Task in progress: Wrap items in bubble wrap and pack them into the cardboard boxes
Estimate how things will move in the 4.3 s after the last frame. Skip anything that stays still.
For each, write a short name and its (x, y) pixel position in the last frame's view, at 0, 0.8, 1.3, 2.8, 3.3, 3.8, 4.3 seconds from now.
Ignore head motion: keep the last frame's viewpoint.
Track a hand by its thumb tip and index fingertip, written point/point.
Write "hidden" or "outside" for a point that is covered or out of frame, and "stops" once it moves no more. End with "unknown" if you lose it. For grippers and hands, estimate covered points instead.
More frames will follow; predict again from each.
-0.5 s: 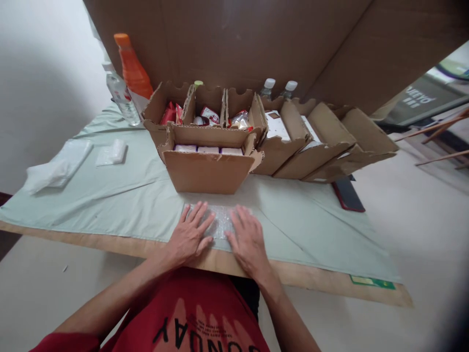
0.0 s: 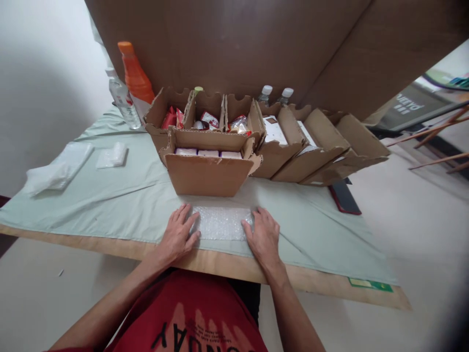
flat bubble wrap sheet: (221, 223) (229, 227) (229, 223) (214, 147) (212, 155) stops
left hand: (194, 230)/(197, 215) (200, 222)/(199, 222) (204, 223)/(197, 201) (179, 142)/(176, 148) (186, 148)/(179, 149) (196, 153)/(197, 158) (164, 163)/(154, 145)
right hand: (247, 219)/(249, 215) (259, 220)/(261, 214) (256, 218)/(257, 215) (244, 149)/(248, 152) (242, 156)/(244, 157) (235, 153)/(234, 160) (258, 173)/(262, 160)

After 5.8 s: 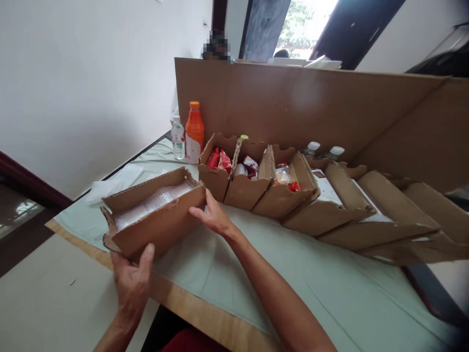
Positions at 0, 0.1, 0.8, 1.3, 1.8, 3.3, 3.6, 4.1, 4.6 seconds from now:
flat bubble wrap sheet: (152, 204) (147, 202) (177, 169) (192, 154) (187, 158) stops
cardboard box of white and purple cartons: (154, 217) (151, 213) (178, 176) (190, 163) (181, 169) stops
left hand: (152, 241)/(126, 227) (159, 246)/(127, 228) (180, 210)/(162, 191) (197, 203)/(188, 185) (198, 205)/(189, 187) (215, 274)/(213, 251) (211, 271)/(211, 251) stops
right hand: (189, 208)/(194, 182) (184, 196)/(190, 175) (193, 202)/(192, 192) (197, 204)/(192, 203) (205, 196)/(203, 188) (233, 279)/(236, 258) (232, 292)/(235, 269) stops

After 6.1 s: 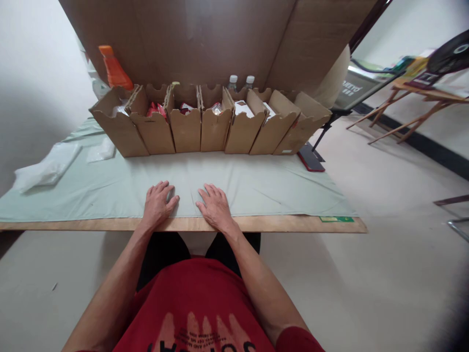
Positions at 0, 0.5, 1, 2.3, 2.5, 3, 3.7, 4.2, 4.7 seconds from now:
small bubble wrap roll: hidden hidden hidden (312, 121) (344, 78) (218, 182) stops
small bubble wrap roll: hidden hidden hidden hidden hidden (277, 109) (276, 126) hidden hidden
left hand: (175, 197)/(173, 188) (175, 197)/(173, 189) (176, 198)/(174, 192) (174, 202)/(175, 193) (178, 199)/(177, 188) (211, 186)/(218, 173) (207, 185)/(210, 180) stops
right hand: (198, 202)/(197, 191) (198, 203)/(198, 191) (215, 217)/(208, 208) (309, 99)/(316, 108) (348, 75)/(351, 79) (273, 127)/(266, 124) (280, 123)/(277, 125) unknown

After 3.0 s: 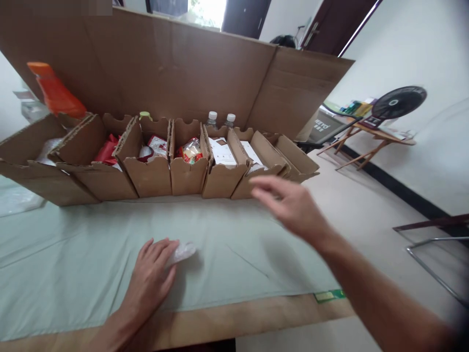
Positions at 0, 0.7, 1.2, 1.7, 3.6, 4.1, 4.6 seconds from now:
small bubble wrap roll: (256, 168) (255, 171) hidden hidden (175, 226) stops
left hand: (172, 259)/(183, 241) (169, 252)/(173, 242) (169, 252)/(174, 242) (171, 252)/(175, 242) (182, 251)/(182, 235) stops
right hand: (251, 191)/(244, 184) (259, 169)/(257, 170) unknown

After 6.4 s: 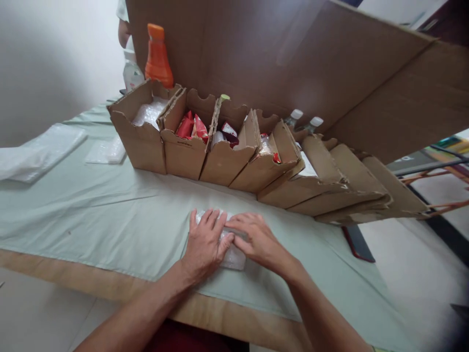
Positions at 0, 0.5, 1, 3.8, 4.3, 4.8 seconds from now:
flat bubble wrap sheet: (150, 113) (150, 113) (150, 113) (150, 113) (150, 113) (154, 104)
small bubble wrap roll: (234, 259) (235, 254) (235, 253) (212, 254) stops
small bubble wrap roll: (234, 233) (236, 222) (237, 221) (243, 223) stops
small bubble wrap roll: (218, 138) (229, 125) (247, 104) (224, 218) stops
left hand: (228, 233)/(229, 214) (230, 232)/(228, 215) (232, 234)/(227, 214) (162, 150)/(168, 137) (167, 89)/(150, 105) (157, 98)/(148, 100)
right hand: (232, 234)/(222, 229) (207, 140)/(220, 135) (246, 108)/(244, 112) (215, 235)/(205, 219) stops

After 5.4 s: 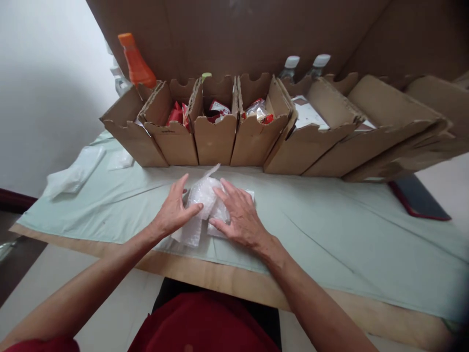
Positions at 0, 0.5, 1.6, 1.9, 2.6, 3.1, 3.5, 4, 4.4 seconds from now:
flat bubble wrap sheet: (192, 215) (210, 205) (66, 166) (72, 166) hidden hidden hidden hidden hidden
cardboard box of red snack packets: (436, 122) (436, 122) (436, 122) (436, 122) (436, 122) (436, 122) (454, 135) outside (464, 237)
small bubble wrap roll: (218, 227) (235, 226) (104, 179) (106, 182) (106, 182) hidden hidden hidden hidden
small bubble wrap roll: (222, 205) (232, 200) (115, 152) (119, 156) (119, 156) hidden hidden hidden hidden
small bubble wrap roll: (205, 196) (218, 200) (95, 157) (100, 160) (100, 160) hidden hidden hidden hidden
left hand: (202, 203)/(190, 176) (226, 223)/(208, 180) (96, 164)/(83, 148) (87, 164)/(77, 151) (175, 212)/(169, 185) (242, 234)/(249, 212) (241, 235)/(252, 213) (241, 236)/(249, 213) (241, 233)/(245, 212)
right hand: (214, 217)/(213, 187) (231, 231)/(237, 190) (117, 182)/(110, 160) (131, 187)/(125, 171) unknown

